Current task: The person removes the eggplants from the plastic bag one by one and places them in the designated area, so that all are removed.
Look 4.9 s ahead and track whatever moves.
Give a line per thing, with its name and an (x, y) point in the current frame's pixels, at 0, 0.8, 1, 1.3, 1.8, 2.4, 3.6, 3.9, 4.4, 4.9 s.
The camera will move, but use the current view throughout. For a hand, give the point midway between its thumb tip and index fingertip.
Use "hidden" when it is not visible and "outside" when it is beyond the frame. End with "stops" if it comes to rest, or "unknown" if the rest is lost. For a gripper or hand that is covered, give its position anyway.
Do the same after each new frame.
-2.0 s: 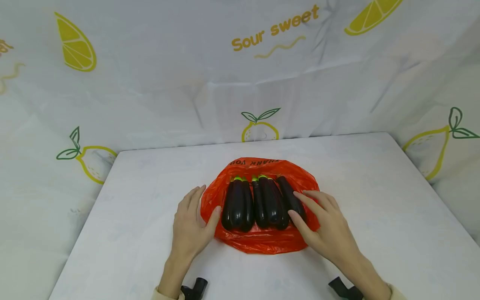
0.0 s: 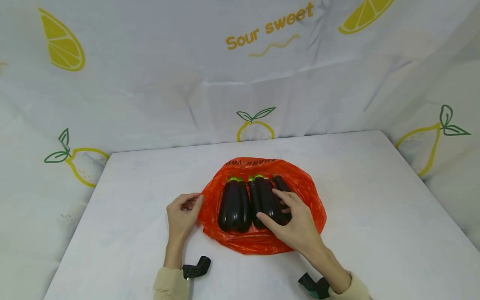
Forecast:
dark purple eggplant: (269, 201) (271, 201) (273, 201) (275, 202) (298, 188) (329, 181) (333, 188) (333, 188) stops
right hand: (271, 204) (275, 206) (280, 205) (286, 210) (314, 200) (342, 190) (344, 198) stops

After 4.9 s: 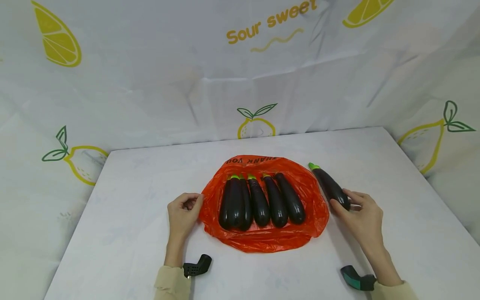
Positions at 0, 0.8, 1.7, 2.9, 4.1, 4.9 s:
right hand: (345, 197) (346, 197) (317, 192) (257, 197) (240, 203) (249, 205)

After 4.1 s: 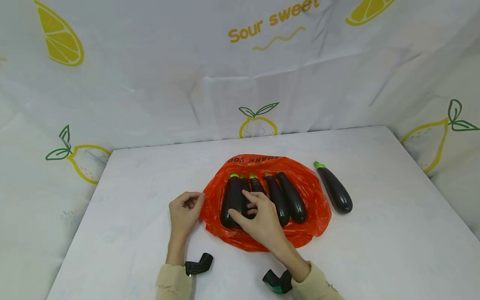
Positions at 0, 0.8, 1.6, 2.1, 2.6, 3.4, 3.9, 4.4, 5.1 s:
dark purple eggplant: (235, 200) (244, 198) (255, 198) (268, 193) (285, 184) (323, 173) (342, 170) (352, 174) (351, 179)
right hand: (241, 202) (251, 204) (265, 205) (278, 200) (298, 193) (336, 180) (355, 178) (367, 181) (368, 183)

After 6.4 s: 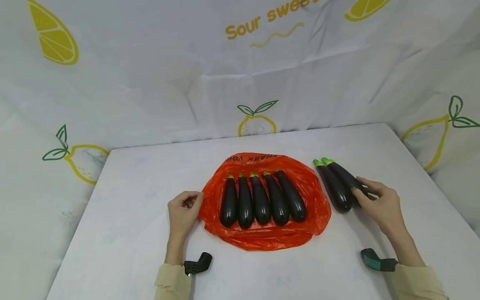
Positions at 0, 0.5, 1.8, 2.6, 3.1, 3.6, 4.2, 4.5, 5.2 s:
right hand: (363, 185) (367, 181) (327, 184) (305, 187) (297, 193) stops

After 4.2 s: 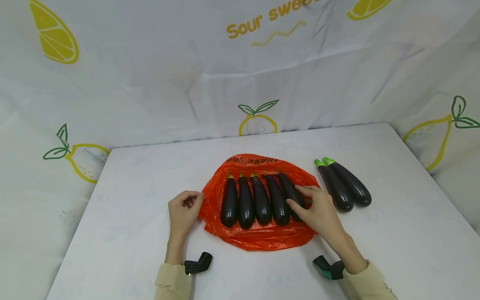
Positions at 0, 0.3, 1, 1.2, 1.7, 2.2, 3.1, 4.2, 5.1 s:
dark purple eggplant: (293, 195) (292, 195) (294, 195) (294, 195) (289, 196) (287, 197) (293, 193) (311, 181) (336, 170)
right hand: (298, 195) (299, 196) (300, 194) (300, 194) (298, 199) (296, 201) (302, 198) (322, 187) (346, 176)

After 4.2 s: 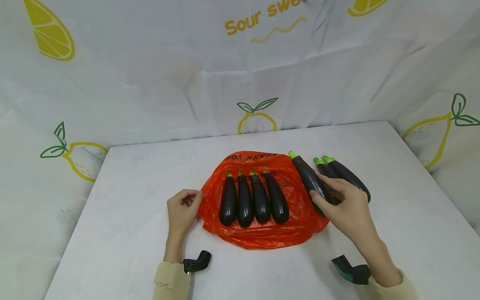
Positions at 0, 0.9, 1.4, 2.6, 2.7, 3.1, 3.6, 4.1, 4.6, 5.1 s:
dark purple eggplant: (310, 179) (335, 169) (345, 167) (369, 166) (368, 167) (365, 172) (361, 175) stops
right hand: (321, 185) (346, 175) (356, 173) (382, 170) (382, 171) (378, 175) (375, 178) stops

